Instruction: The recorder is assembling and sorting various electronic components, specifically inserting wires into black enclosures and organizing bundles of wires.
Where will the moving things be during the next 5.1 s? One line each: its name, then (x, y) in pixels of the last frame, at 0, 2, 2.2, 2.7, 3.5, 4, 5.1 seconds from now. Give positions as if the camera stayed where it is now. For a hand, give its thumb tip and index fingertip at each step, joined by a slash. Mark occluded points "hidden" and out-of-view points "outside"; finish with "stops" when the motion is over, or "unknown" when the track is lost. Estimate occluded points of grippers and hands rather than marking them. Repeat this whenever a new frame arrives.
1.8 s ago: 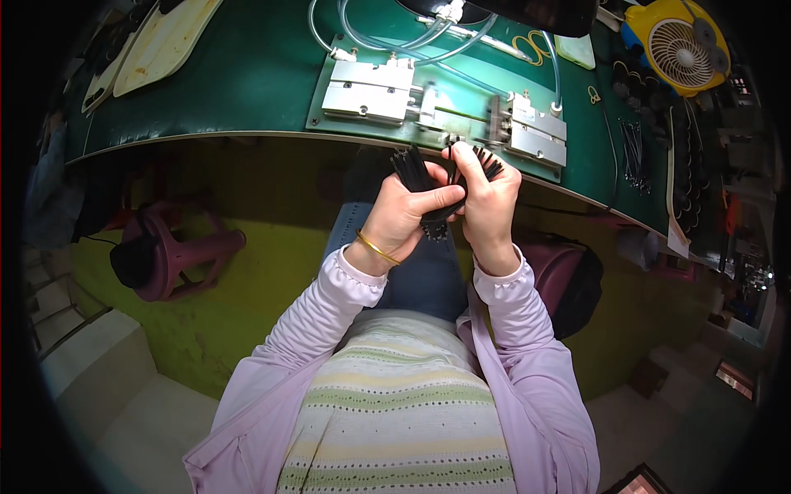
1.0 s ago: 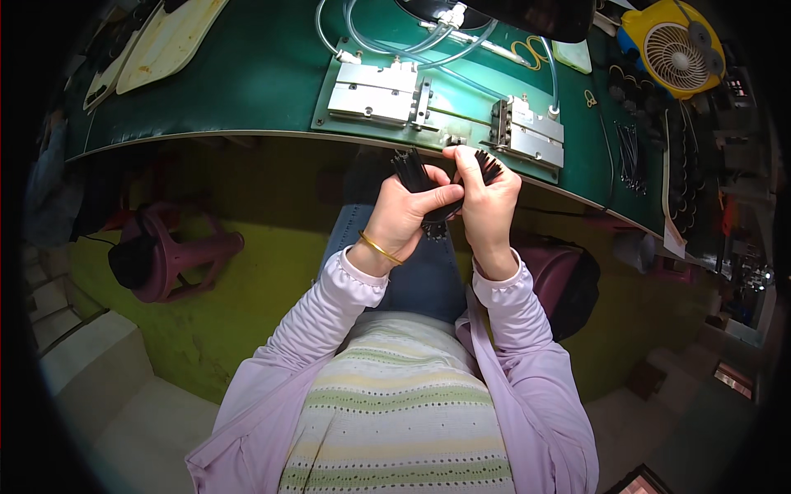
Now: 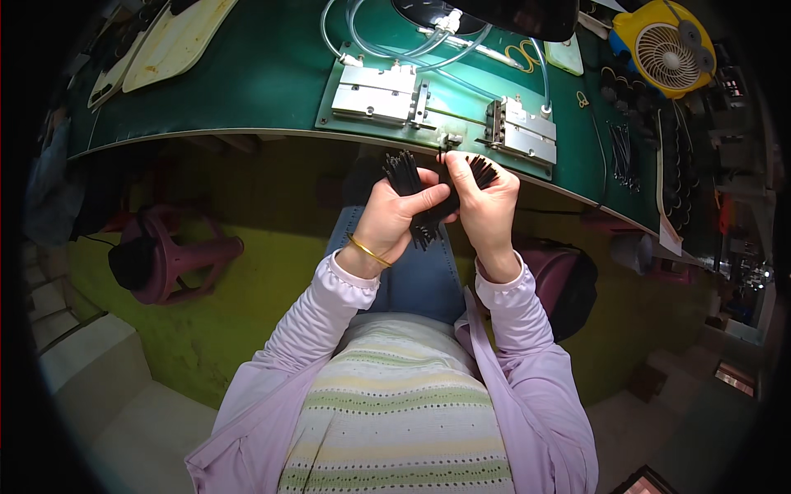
bundle of black wires: (412, 191) (419, 186) (421, 186) (419, 189) (289, 215) (353, 264) (377, 302)
bundle of black wires: (463, 189) (471, 179) (471, 180) (468, 183) (483, 276) (496, 338) (468, 348)
left hand: (443, 193)/(442, 182) (454, 189)/(449, 181) (454, 185)/(449, 179) (454, 185)/(448, 184) (316, 191)/(338, 187) (388, 254)/(400, 264) (426, 312)/(433, 303)
right hand: (454, 155)/(443, 163) (460, 146)/(449, 158) (461, 147)/(449, 158) (460, 149)/(447, 157) (461, 230)/(455, 245) (471, 304)/(468, 311) (434, 331)/(433, 334)

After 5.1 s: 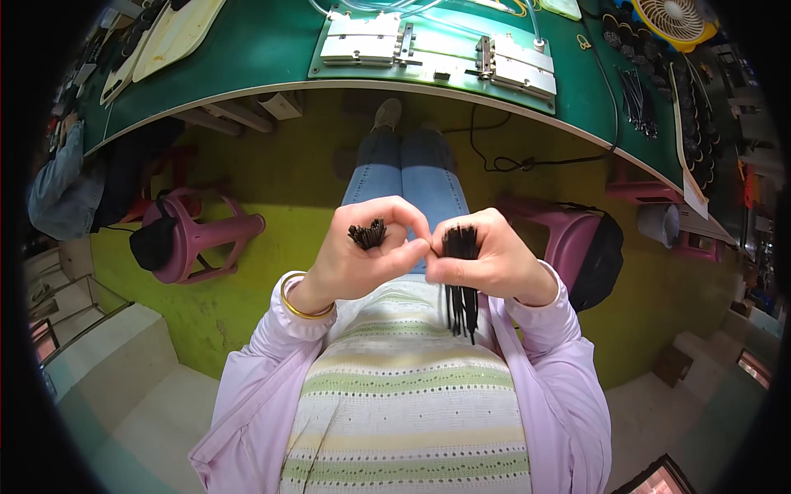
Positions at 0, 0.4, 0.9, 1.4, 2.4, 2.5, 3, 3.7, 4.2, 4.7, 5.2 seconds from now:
bundle of black wires: (368, 236) (361, 233) (354, 223) (385, 217) (361, 210) (364, 208) (351, 195) (360, 248) (395, 262) (377, 271) (321, 287)
bundle of black wires: (461, 277) (463, 280) (462, 280) (457, 272) (472, 275) (474, 279) (647, 89) (641, 105) stops
left hand: (422, 247)/(429, 236) (423, 240)/(428, 223) (415, 229)/(425, 219) (429, 233)/(431, 223) (427, 229)/(419, 218) (427, 232)/(419, 222) (405, 204)/(395, 200) (399, 258)/(394, 253) (434, 266)/(426, 264) (411, 266)/(405, 265) (331, 269)/(332, 271)
right hand: (429, 265)/(430, 271) (435, 257)/(434, 268) (434, 258)/(432, 269) (429, 253)/(425, 256) (443, 250)/(441, 263) (441, 256)/(439, 268) (631, 59)/(640, 73) (567, 142)/(563, 147) (453, 223)/(452, 220) (415, 234)/(413, 232) (359, 204)/(365, 203)

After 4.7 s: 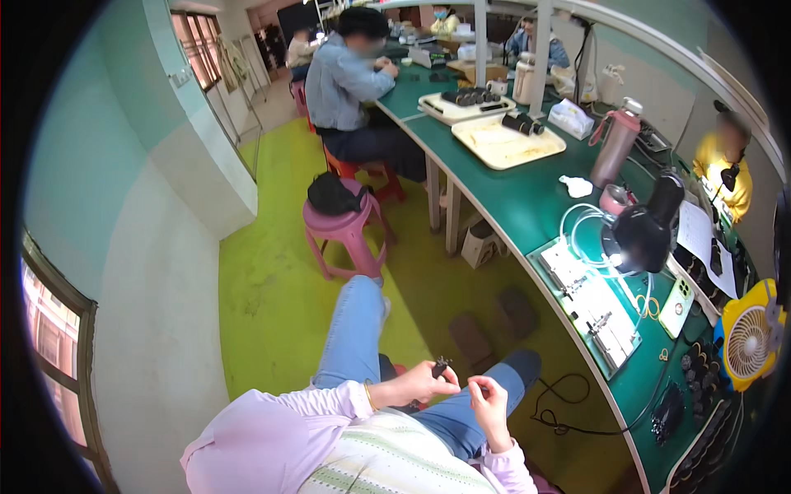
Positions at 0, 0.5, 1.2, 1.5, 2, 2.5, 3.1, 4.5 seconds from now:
bundle of black wires: (438, 370) (380, 348) (406, 372) (408, 380) (409, 382) (410, 378) (368, 327) (461, 372)
single black wire: hidden (466, 388) (466, 388) (466, 388) (472, 399) (436, 363) (379, 315) (474, 390)
left hand: (456, 389)/(453, 386) (399, 348)/(397, 350) (421, 370)/(417, 372) (422, 378)/(418, 379) (423, 381)/(421, 383) (421, 374)/(420, 376) (381, 330)/(382, 335) (468, 399)/(460, 403)
right hand: (472, 383)/(471, 382) (450, 345)/(452, 349) (479, 389)/(479, 392) (471, 402)/(472, 405) (475, 409)/(473, 411) (443, 372)/(443, 375) (385, 322)/(383, 323) (487, 383)/(502, 371)

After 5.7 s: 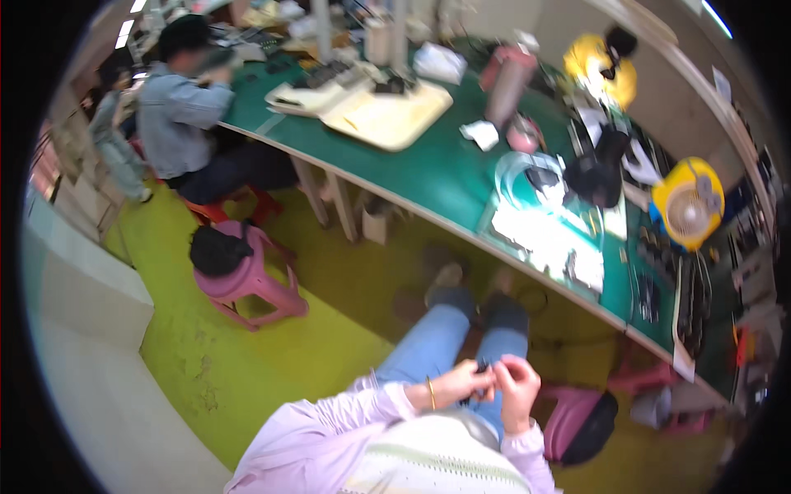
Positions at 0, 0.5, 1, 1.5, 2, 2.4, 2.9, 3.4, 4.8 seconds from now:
bundle of black wires: (477, 374) (490, 368) (489, 372) (486, 379) (480, 380) (478, 375) (415, 310) (483, 388) (470, 409)
left hand: (497, 373)/(494, 387) (510, 360)/(511, 374) (508, 363)/(507, 373) (504, 384)/(494, 384) (484, 389)/(488, 388) (485, 383)/(491, 381) (443, 332)/(451, 324) (490, 405)/(499, 402) (482, 409)/(489, 404)
right hand: (499, 365)/(501, 360) (515, 353)/(514, 345) (509, 352)/(510, 348) (492, 366)/(476, 365) (494, 350)/(488, 338) (492, 362)/(478, 360) (502, 360)/(491, 350) (484, 374)/(476, 361) (475, 384)/(470, 369)

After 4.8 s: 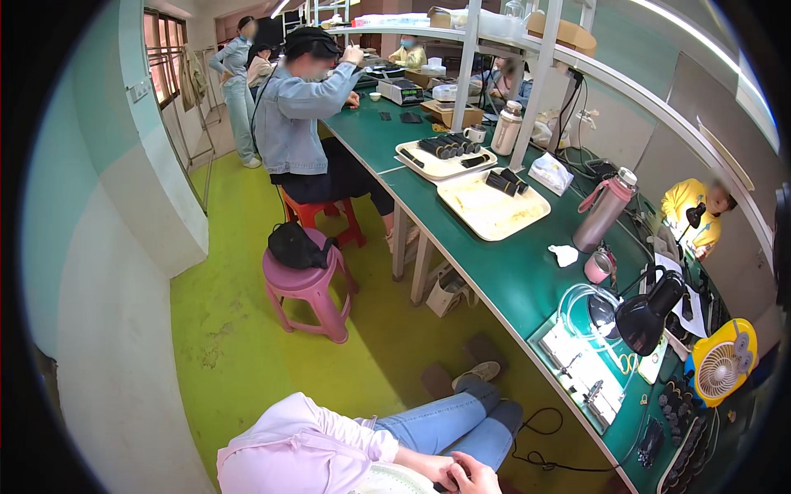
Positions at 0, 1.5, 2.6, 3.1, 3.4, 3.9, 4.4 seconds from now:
bundle of black wires: (447, 484) (545, 403) (548, 399) stops
left hand: (456, 490)/(465, 489) (546, 416)/(551, 412) (552, 409)/(556, 407) stops
right hand: (464, 465)/(467, 452) (568, 397)/(559, 397) (570, 394)/(560, 395) stops

